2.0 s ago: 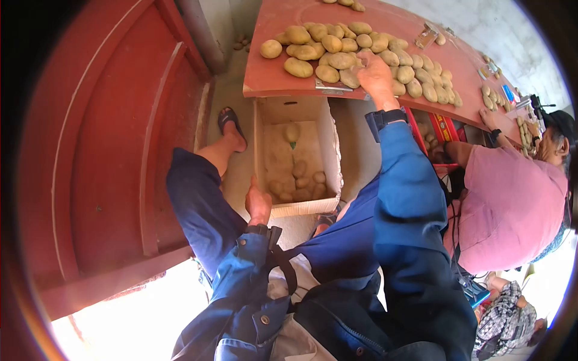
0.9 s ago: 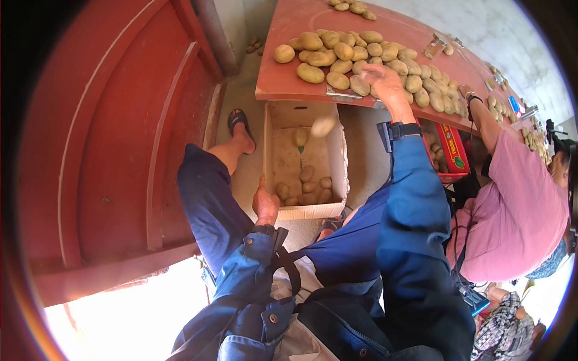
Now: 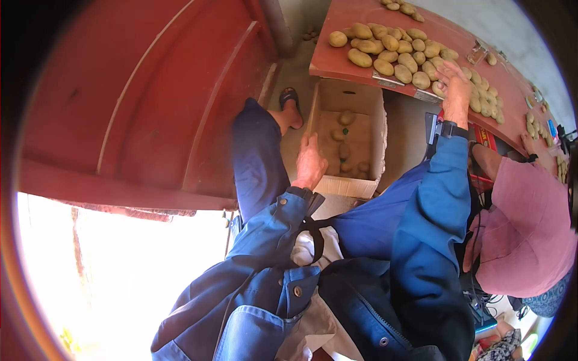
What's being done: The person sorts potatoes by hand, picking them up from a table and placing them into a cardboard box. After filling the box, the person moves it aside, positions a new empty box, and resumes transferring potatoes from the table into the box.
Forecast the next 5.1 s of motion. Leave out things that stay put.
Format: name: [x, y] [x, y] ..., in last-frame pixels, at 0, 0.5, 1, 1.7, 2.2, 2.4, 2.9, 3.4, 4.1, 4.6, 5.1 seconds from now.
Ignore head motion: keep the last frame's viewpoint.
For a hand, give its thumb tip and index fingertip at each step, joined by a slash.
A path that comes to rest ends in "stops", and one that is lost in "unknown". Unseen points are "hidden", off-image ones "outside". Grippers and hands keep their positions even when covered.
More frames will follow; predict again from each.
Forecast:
oblong yellow potato: [368, 46] [368, 46] [368, 46] [366, 47] [353, 78] [332, 141] stops
large oblong potato: [359, 58] [359, 58] [359, 58] [359, 58] [359, 58] [359, 58] [359, 58] [363, 59] [348, 56] [333, 121] [347, 164]
left hand: [321, 154]/[314, 135] [324, 124]/[320, 106] [338, 51]/[336, 38] [370, 50]/[367, 40] [338, 47]/[343, 46] [336, 53]/[339, 52] [340, 45]/[343, 41] [357, 62]/[365, 51] [351, 46]/[353, 57] [341, 91]/[332, 93] [347, 80]/[343, 82]
right hand: [447, 70]/[443, 63] [440, 65]/[435, 59] [430, 50]/[425, 44] [402, 46]/[404, 40] [397, 45]/[397, 39] [394, 43]/[394, 37] [402, 42]/[401, 36] [410, 50]/[407, 46] [413, 51]/[409, 48] [416, 52]/[413, 48] [431, 69]/[432, 68]

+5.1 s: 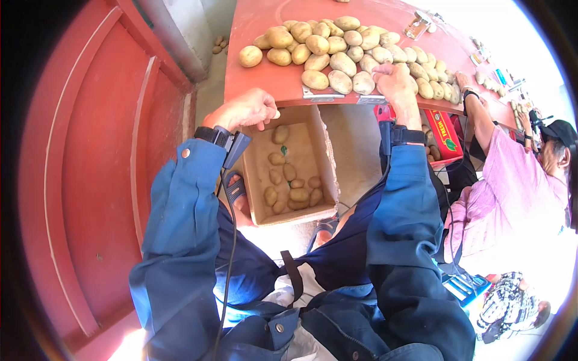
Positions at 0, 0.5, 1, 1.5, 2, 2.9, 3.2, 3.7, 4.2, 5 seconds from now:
pale yellow potato: hidden hidden [402, 70] [401, 70] [386, 48] [277, 159] stops
oval tan potato: [315, 79] [315, 79] [315, 79] [315, 79] [315, 79] [313, 78] [308, 78] [287, 87] [260, 68] [265, 87]
left hand: [274, 115]/[270, 118] [276, 113]/[273, 113] [277, 115]/[274, 114] [279, 113]/[276, 111] [278, 109]/[275, 107] [266, 99]/[261, 98] [262, 98]/[257, 97] [284, 101]/[280, 78] [269, 47]/[268, 67] [274, 61]/[277, 80]
right hand: [376, 72]/[376, 69] [399, 80]/[402, 74] [394, 71]/[411, 65] [405, 65]/[401, 65] [399, 43]/[388, 42] [312, 84]/[316, 67] [302, 83]/[310, 74] [290, 85]/[292, 84] [349, 45]/[342, 47] [373, 42]/[367, 41]

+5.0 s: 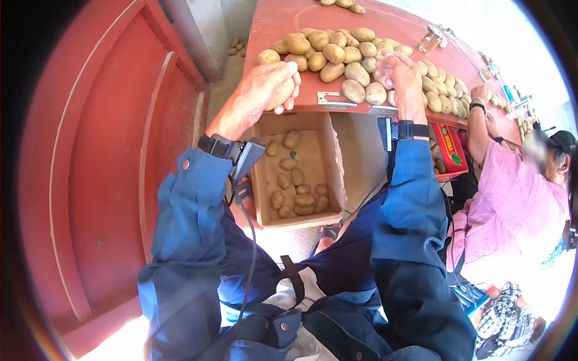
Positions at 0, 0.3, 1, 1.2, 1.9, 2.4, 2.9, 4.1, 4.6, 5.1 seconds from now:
oval tan potato: [281, 91] [285, 111] [316, 169] stops
golden oval potato: [333, 53] [333, 53] [333, 53] [335, 53] [335, 47] [281, 141] [311, 150] stops
dusty pale potato: hidden hidden hidden hidden hidden hidden [374, 75] [387, 73] [395, 65] [300, 159]
left hand: [294, 66]/[296, 85] [308, 93]/[305, 112] [275, 65]/[280, 74] [247, 51]/[254, 58] [222, 45]/[233, 48] [216, 42]/[228, 45] [220, 44]/[231, 46] [244, 42]/[254, 47] [269, 46]/[277, 53] [286, 50]/[291, 59]
right hand: [388, 54]/[382, 53] [399, 57]/[395, 55] [353, 57]/[355, 50] [338, 54]/[347, 41] [326, 48]/[330, 38] [289, 120]/[285, 106] [340, 68]/[338, 67] [391, 69]/[398, 62] [381, 67]/[380, 57] [356, 91]/[352, 85]

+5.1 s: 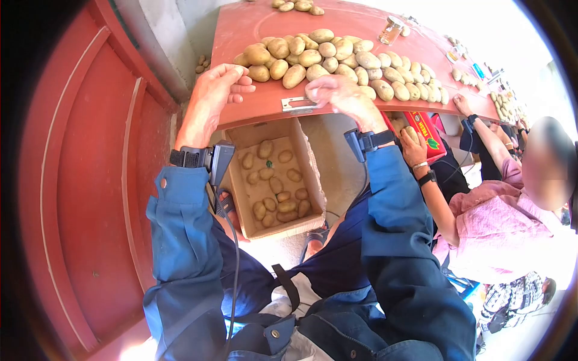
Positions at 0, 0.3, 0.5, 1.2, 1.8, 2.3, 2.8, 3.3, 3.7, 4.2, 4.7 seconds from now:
dusty oval potato: [315, 92] [315, 92] [315, 92] [317, 89] [270, 119] [250, 179] [262, 177] [262, 177] [262, 177] [262, 177] hidden
pale roundish potato: [340, 92] [340, 92] [340, 92] [339, 92] [339, 86] [352, 83] [306, 129] [283, 159] stops
pale oblong potato: [360, 94] [360, 94] [360, 94] [360, 94] [360, 94] [360, 94] [360, 94] [360, 94] [363, 94] [348, 93] [262, 192]
left hand: [240, 66]/[246, 73] [257, 71]/[261, 78] [290, 87]/[287, 87] [327, 91]/[313, 78] [275, 106]/[277, 120] [248, 168]/[251, 161] [239, 134]/[241, 135] [239, 129]/[240, 131] [241, 126]/[244, 128] [222, 111]/[225, 115] [208, 91]/[209, 90]
right hand: [316, 94]/[311, 89] [351, 85]/[350, 80] [356, 77]/[358, 71] [345, 88]/[348, 82] [330, 89]/[337, 76] [342, 86]/[342, 80] [304, 137]/[294, 129] [364, 88]/[372, 84] [353, 91]/[370, 86] [348, 79]/[348, 79] [280, 153]/[280, 135]

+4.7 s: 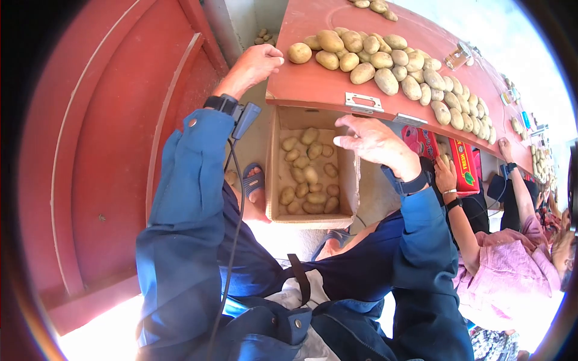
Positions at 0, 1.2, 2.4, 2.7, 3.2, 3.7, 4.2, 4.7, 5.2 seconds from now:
round yellow potato: [299, 53] [305, 64] [313, 118] [331, 119] [312, 178] stops
left hand: [281, 60]/[280, 60] [305, 50]/[322, 61] [337, 110]/[340, 130] [317, 90]/[333, 110] [295, 50]/[321, 65] [290, 50]/[317, 63] [304, 53]/[328, 69] [304, 56]/[328, 71] [300, 52]/[324, 64]
right hand: [342, 141]/[343, 124] [353, 114]/[354, 101] [375, 114]/[376, 107] [378, 108]/[378, 98] [401, 99]/[398, 94] [424, 89]/[427, 86] [408, 91]/[415, 82] [407, 98]/[418, 92] [422, 89]/[423, 83]

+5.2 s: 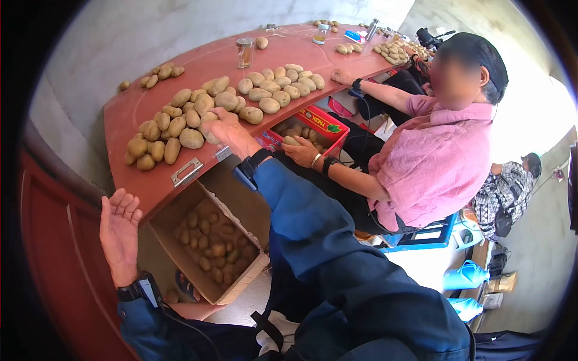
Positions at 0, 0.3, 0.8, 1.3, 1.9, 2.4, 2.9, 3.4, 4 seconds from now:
dusty beige potato: [211, 127] [188, 181] [224, 267] stops
long pale potato: [251, 115] [251, 115] [251, 115] [251, 115] [223, 112] [181, 188] [195, 230] stops
plump golden potato: hidden hidden hidden hidden hidden hidden [158, 124] [158, 124] [135, 147]
left hand: [103, 199]/[121, 191] [101, 201]/[117, 190] [96, 202]/[112, 191] [95, 202]/[111, 192] [93, 201]/[110, 189] [84, 198]/[97, 188] [74, 205]/[89, 189] [65, 207]/[76, 192] [65, 208]/[75, 194]
right hand: [203, 126]/[207, 116] [177, 185]/[173, 180] [187, 161]/[185, 160] [246, 122]/[253, 106] [224, 116]/[234, 102] [175, 202]/[169, 188] [172, 172]/[172, 168] [155, 137]/[154, 125] [134, 157]/[131, 138]

